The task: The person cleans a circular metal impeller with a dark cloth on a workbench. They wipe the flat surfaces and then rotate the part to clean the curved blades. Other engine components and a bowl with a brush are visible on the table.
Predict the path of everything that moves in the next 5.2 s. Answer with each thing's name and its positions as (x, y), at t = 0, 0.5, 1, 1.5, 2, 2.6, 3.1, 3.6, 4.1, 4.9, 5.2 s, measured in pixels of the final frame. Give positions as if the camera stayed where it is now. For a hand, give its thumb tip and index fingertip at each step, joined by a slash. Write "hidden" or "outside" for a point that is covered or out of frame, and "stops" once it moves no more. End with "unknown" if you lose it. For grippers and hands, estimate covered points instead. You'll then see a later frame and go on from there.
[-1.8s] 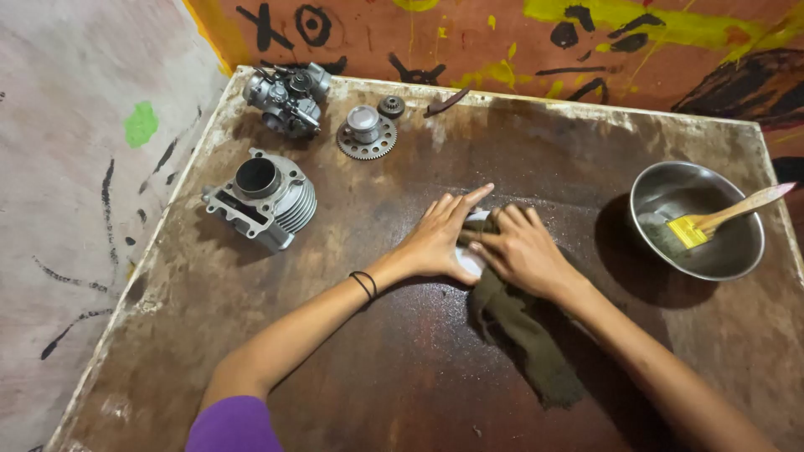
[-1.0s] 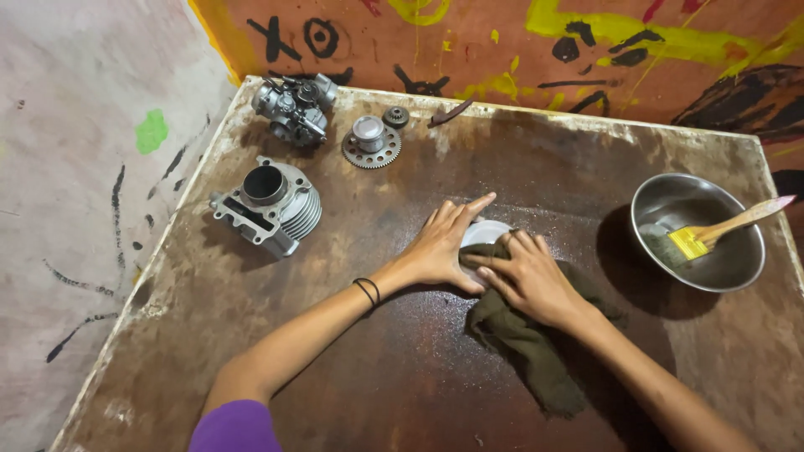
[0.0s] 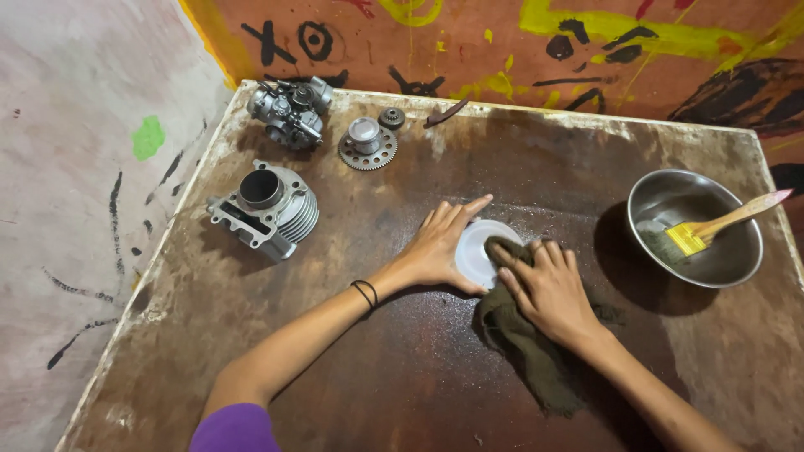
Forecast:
right hand: (503, 275)/(496, 245) (512, 282)/(508, 251) (518, 295)/(510, 265) (520, 288)/(523, 262) (510, 272)/(524, 258) (496, 277)/(494, 247) (491, 275)/(482, 247) (494, 250)/(488, 227) (480, 251)/(473, 233) (488, 293)/(478, 275) (517, 293)/(506, 272)

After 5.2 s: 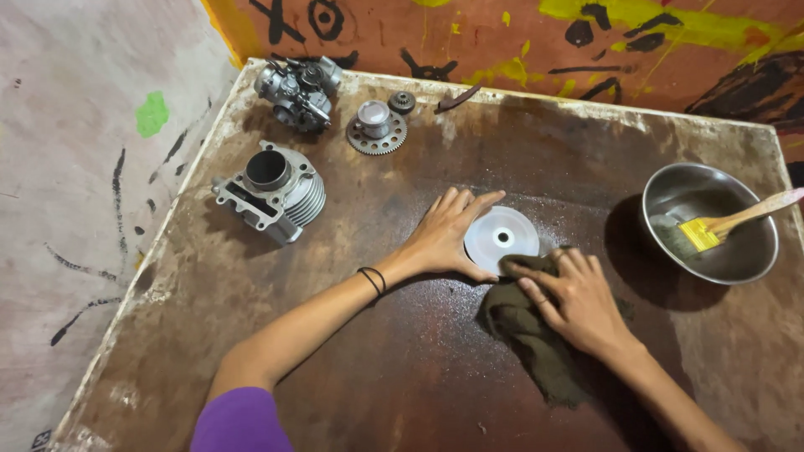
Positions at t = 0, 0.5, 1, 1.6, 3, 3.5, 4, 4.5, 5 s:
left hand: (491, 282)/(499, 192) (486, 276)/(493, 182) (490, 282)/(495, 184) (478, 276)/(495, 184) (479, 270)/(494, 181) (476, 271)/(496, 183) (477, 272)/(503, 191) (478, 276)/(500, 186) (482, 278)/(502, 186)
right hand: (525, 286)/(515, 265) (500, 237)/(493, 209) (520, 290)/(511, 265) (485, 262)/(478, 242) (486, 240)/(484, 222) (483, 242)/(479, 231) (480, 248)/(478, 236) (477, 258)/(479, 247) (483, 241)/(485, 228)

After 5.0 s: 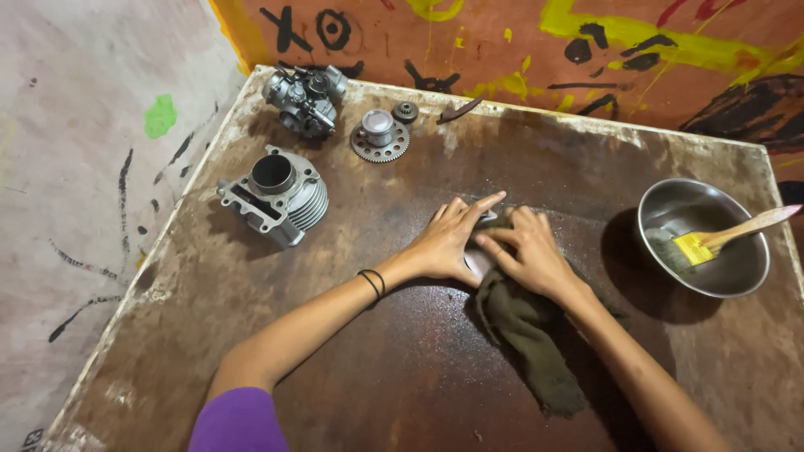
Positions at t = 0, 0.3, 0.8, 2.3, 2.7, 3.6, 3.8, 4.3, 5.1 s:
right hand: (482, 247)/(484, 235) (485, 260)/(482, 249) (492, 245)/(484, 227) (486, 270)/(473, 252) (493, 256)/(483, 236) (493, 254)/(484, 230) (477, 260)/(467, 239) (481, 252)/(472, 230) (487, 282)/(471, 260)

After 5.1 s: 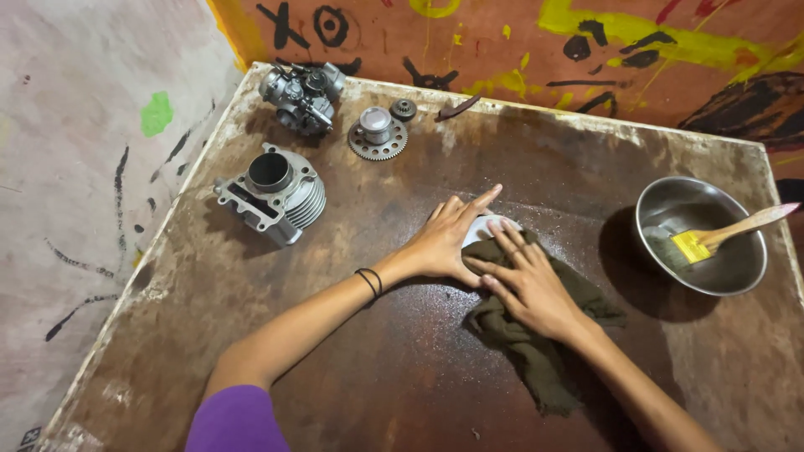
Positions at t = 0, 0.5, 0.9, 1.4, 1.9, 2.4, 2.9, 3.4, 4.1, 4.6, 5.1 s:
right hand: (486, 283)/(470, 260) (480, 278)/(465, 255) (477, 250)/(469, 230) (486, 244)/(474, 225) (492, 254)/(479, 234) (491, 266)/(475, 248) (486, 280)/(470, 260) (484, 279)/(469, 257) (494, 273)/(478, 253) (496, 280)/(478, 256) (488, 285)/(471, 262)

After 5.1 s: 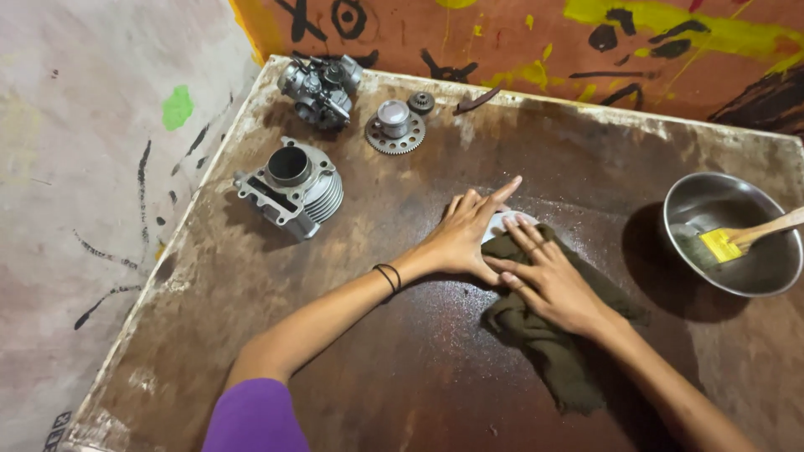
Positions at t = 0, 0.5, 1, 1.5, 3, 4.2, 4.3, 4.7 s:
right hand: (505, 281)/(488, 257) (500, 271)/(486, 249) (513, 265)/(494, 242) (508, 270)/(488, 247) (520, 256)/(504, 232) (537, 276)/(518, 249) (538, 265)/(522, 237) (554, 275)/(544, 241)

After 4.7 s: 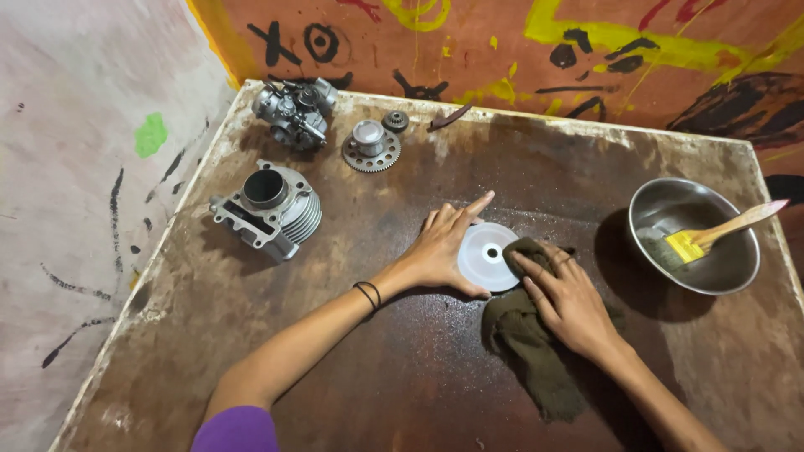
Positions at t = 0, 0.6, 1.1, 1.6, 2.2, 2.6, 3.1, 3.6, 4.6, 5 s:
right hand: (528, 285)/(516, 253) (531, 301)/(523, 284) (520, 288)/(530, 274) (516, 280)/(527, 268) (515, 284)/(525, 270) (517, 288)/(526, 273) (514, 274)/(506, 244) (519, 293)/(504, 265) (524, 275)/(493, 249) (518, 275)/(488, 249)

